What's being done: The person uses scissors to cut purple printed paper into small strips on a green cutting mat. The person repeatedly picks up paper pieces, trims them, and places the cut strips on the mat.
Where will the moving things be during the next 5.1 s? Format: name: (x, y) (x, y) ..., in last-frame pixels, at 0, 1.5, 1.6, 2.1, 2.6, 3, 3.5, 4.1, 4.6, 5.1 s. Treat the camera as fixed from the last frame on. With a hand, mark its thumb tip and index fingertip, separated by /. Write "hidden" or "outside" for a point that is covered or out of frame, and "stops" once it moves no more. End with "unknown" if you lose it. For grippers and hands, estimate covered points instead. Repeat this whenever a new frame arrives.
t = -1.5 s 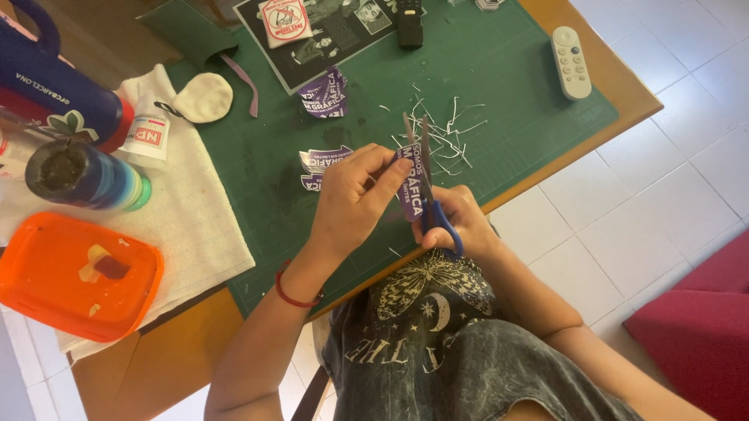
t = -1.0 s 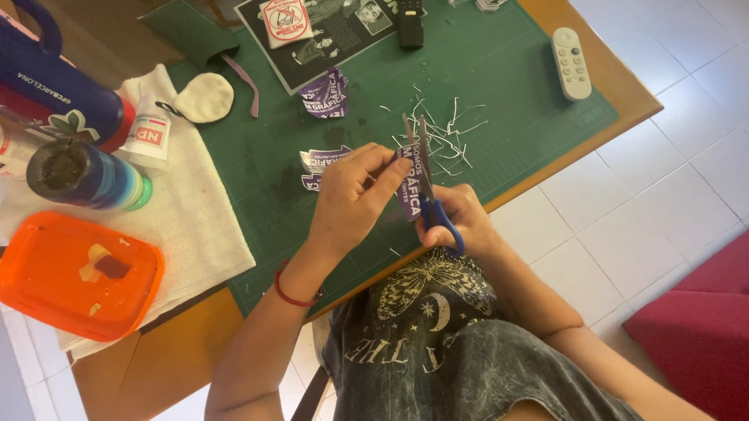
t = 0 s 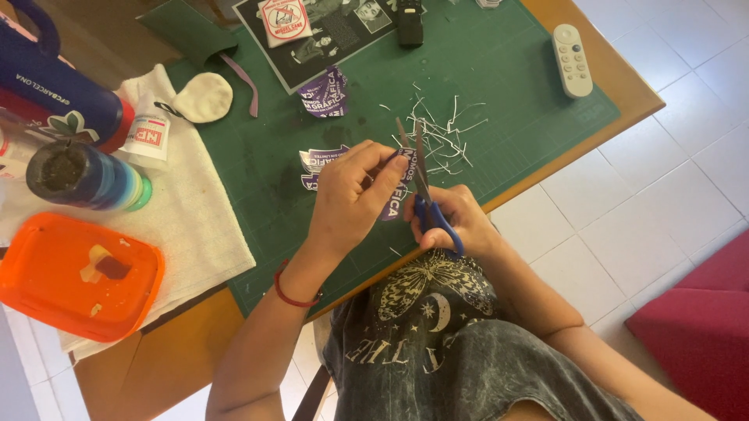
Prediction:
purple printed sticker: (399, 184) (426, 187) (425, 187) (415, 184) (407, 186) (407, 186) (420, 189) (415, 186) (396, 178) (382, 142)
left hand: (401, 158)/(403, 173) (414, 164)/(412, 189) (413, 164)/(412, 189) (408, 162)/(408, 183) (404, 159)/(410, 175) (403, 160)/(409, 176) (412, 164)/(414, 183) (408, 163)/(410, 180) (395, 155)/(405, 168) (389, 148)/(394, 152)
right hand: (419, 249)/(408, 223) (426, 247)/(405, 217) (427, 246)/(408, 218) (423, 243)/(419, 223) (419, 246)/(409, 219) (419, 244)/(409, 219) (421, 243)/(414, 222) (420, 241)/(416, 225) (417, 239)/(410, 220) (410, 233)/(408, 214)

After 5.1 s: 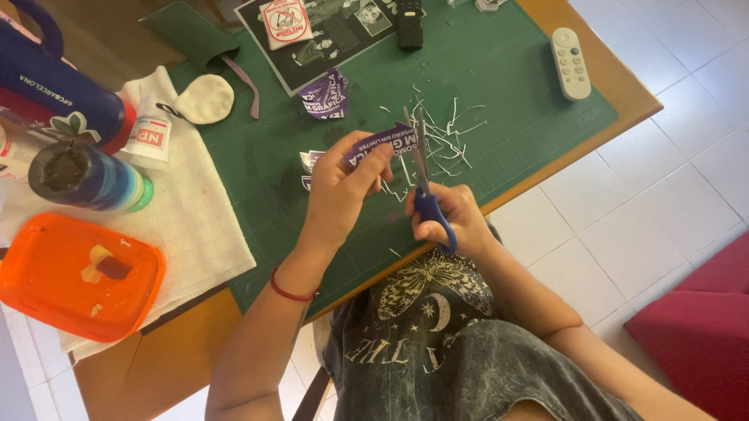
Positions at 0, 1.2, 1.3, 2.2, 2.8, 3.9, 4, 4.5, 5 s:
purple printed sticker: (382, 145) (377, 159) (376, 159) (375, 158) (375, 156) (384, 160) (384, 160) (383, 160) (389, 164)
left hand: (389, 151)/(394, 155) (397, 155)/(394, 180) (398, 153)/(395, 179) (395, 155)/(392, 176) (393, 154)/(392, 175) (401, 158)/(398, 172) (401, 158)/(398, 173) (401, 159)/(398, 173) (407, 162)/(402, 179)

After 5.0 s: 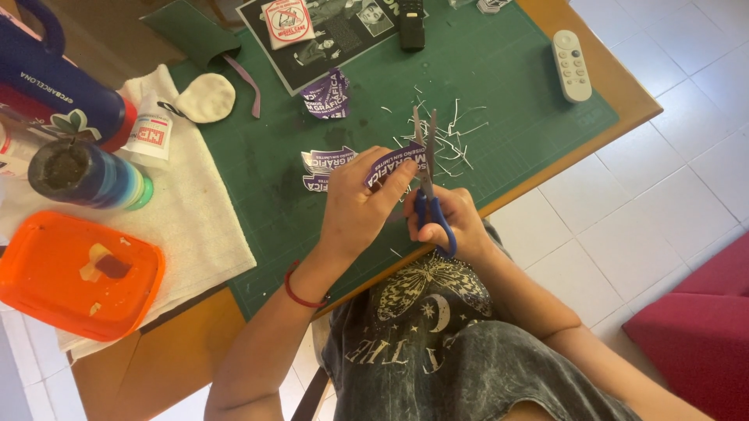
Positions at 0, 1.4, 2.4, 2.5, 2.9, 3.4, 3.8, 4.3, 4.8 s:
blue-handled scissors: (427, 187) (435, 163) (426, 173) (426, 173) (427, 175) (446, 149) (467, 133) (420, 194) (425, 192)
purple printed sticker: (396, 164) (325, 107) stops
purple printed sticker: (317, 184) (317, 184) (322, 175) (322, 175) (312, 174) (394, 200) (405, 166) (369, 153) (388, 160)
left hand: (410, 162)/(405, 179) (319, 107)/(306, 98) (298, 173)/(293, 176) (298, 171)/(299, 179) (287, 163)/(298, 158) (395, 164)/(388, 167) (410, 158)/(409, 158) (378, 142)/(375, 159) (407, 159)/(400, 183)
right hand: (415, 237)/(404, 216) (427, 196)/(408, 195) (414, 207)/(400, 202) (413, 210)/(400, 203) (411, 211)/(401, 203) (398, 181)/(413, 161) (413, 155)/(431, 134) (402, 244)/(397, 213) (409, 243)/(400, 211)

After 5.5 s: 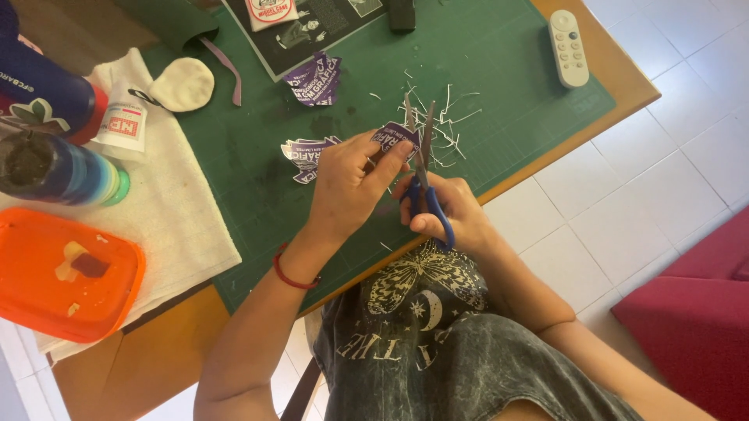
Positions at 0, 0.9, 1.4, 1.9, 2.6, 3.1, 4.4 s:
blue-handled scissors: (421, 175) (420, 174) (420, 175) (422, 173) (462, 142) (452, 146) (478, 126)
purple printed sticker: (396, 139) (395, 138) (392, 137) (394, 138) (411, 154) (402, 172) (430, 146)
left hand: (405, 147)/(399, 170) (408, 145)/(397, 171) (407, 146)/(393, 176) (408, 149)/(389, 180) (419, 171)/(402, 190) (414, 182)/(411, 181) (404, 159)/(403, 163)
right hand: (407, 226)/(396, 199) (408, 227)/(397, 203) (404, 224)/(402, 209) (402, 221)/(402, 206) (425, 168)/(426, 169) (418, 174)/(421, 170) (439, 148)/(442, 145)

